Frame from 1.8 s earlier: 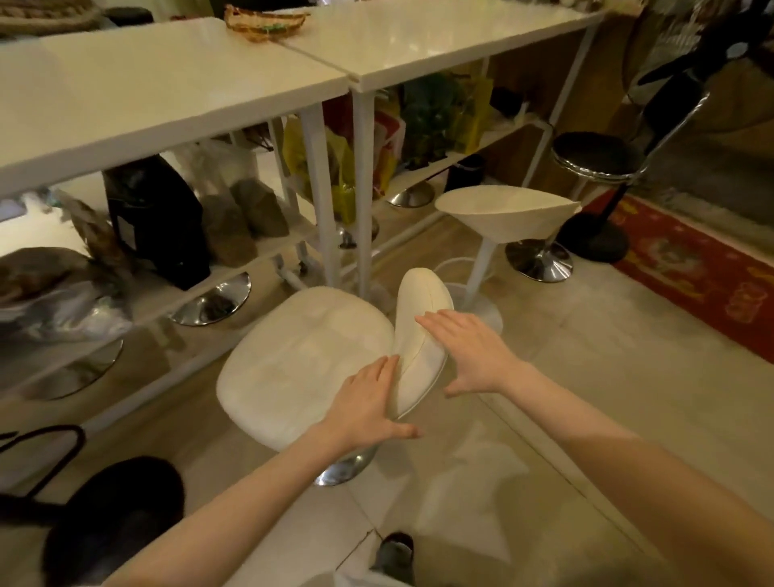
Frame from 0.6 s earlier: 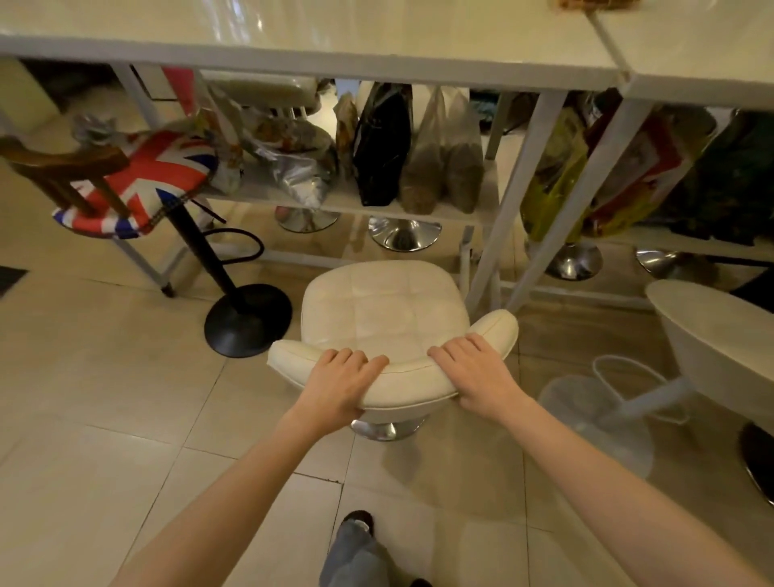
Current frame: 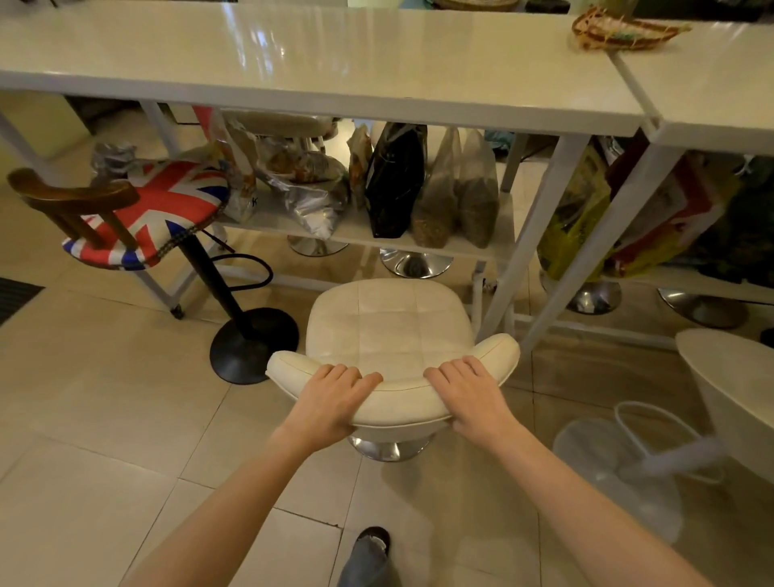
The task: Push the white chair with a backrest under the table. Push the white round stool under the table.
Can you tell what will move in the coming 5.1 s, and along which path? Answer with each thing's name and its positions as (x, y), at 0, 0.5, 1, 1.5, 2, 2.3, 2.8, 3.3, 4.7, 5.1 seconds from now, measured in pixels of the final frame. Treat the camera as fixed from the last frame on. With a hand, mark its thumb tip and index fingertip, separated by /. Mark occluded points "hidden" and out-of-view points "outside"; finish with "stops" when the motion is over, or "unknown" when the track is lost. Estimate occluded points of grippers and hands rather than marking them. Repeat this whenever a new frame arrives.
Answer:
white padded chair with backrest: (389, 353) (387, 324) (384, 309) (379, 308) (385, 310) (387, 309) (375, 304) stops
white round stool: (738, 393) (738, 393) (738, 393) (738, 393) (738, 393) (738, 393) (738, 393) (738, 393) outside outside
left hand: (353, 437)/(373, 386) (352, 386)/(370, 338) (339, 352)/(359, 307) (304, 330)/(326, 295) (311, 334)/(332, 298) (309, 342)/(335, 302) (448, 297)/(436, 246) outside outside outside
right hand: (464, 425)/(437, 387) (445, 374)/(425, 338) (428, 347)/(410, 311) (382, 352)/(372, 315) (397, 350)/(385, 311) (386, 341)/(380, 296) (470, 342)/(500, 268) outside outside outside

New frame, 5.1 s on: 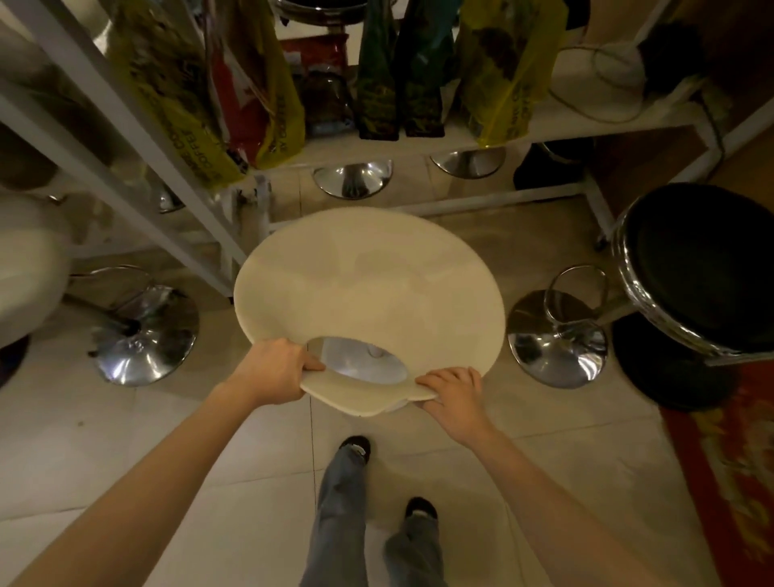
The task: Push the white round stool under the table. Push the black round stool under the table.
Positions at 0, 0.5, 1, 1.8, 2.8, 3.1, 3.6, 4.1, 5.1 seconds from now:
white round stool: (369, 303) (366, 280) (354, 234) (351, 201) (360, 208) (358, 205) (367, 205) stops
left hand: (308, 378)/(329, 366) (307, 352)/(329, 347) (294, 295)/(317, 296) (299, 254)/(320, 255) (338, 264)/(349, 267) (357, 282)/(354, 244) (595, 192)/(587, 113) outside outside
right hand: (411, 399)/(415, 390) (411, 366)/(416, 358) (397, 310)/(402, 306) (394, 267)/(398, 269) (427, 255)/(422, 247) (437, 259)/(434, 226) (594, 215)/(624, 149) outside outside

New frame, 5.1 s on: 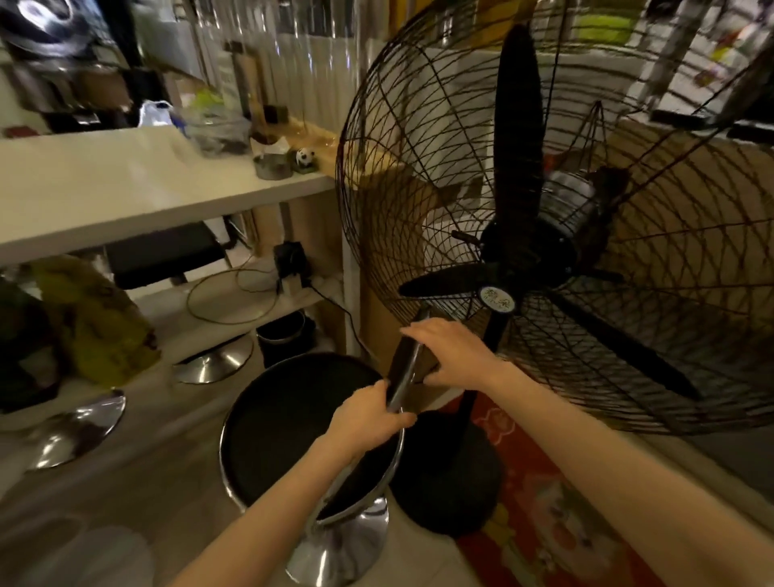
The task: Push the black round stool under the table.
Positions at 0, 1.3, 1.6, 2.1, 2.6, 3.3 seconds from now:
black round stool with chrome frame: (311, 436) (289, 419) (270, 403) (249, 385) (237, 376) (240, 376)
left hand: (418, 417)/(395, 388) (322, 394)/(324, 384) (278, 372)/(282, 361) (231, 347)/(237, 339) (204, 340)/(208, 331) (189, 347)/(195, 337)
right hand: (419, 376)/(400, 324) (372, 368)/(368, 357) (340, 352)/(332, 338) (296, 332)/(289, 318) (274, 333)/(265, 314) (263, 340)/(252, 321)

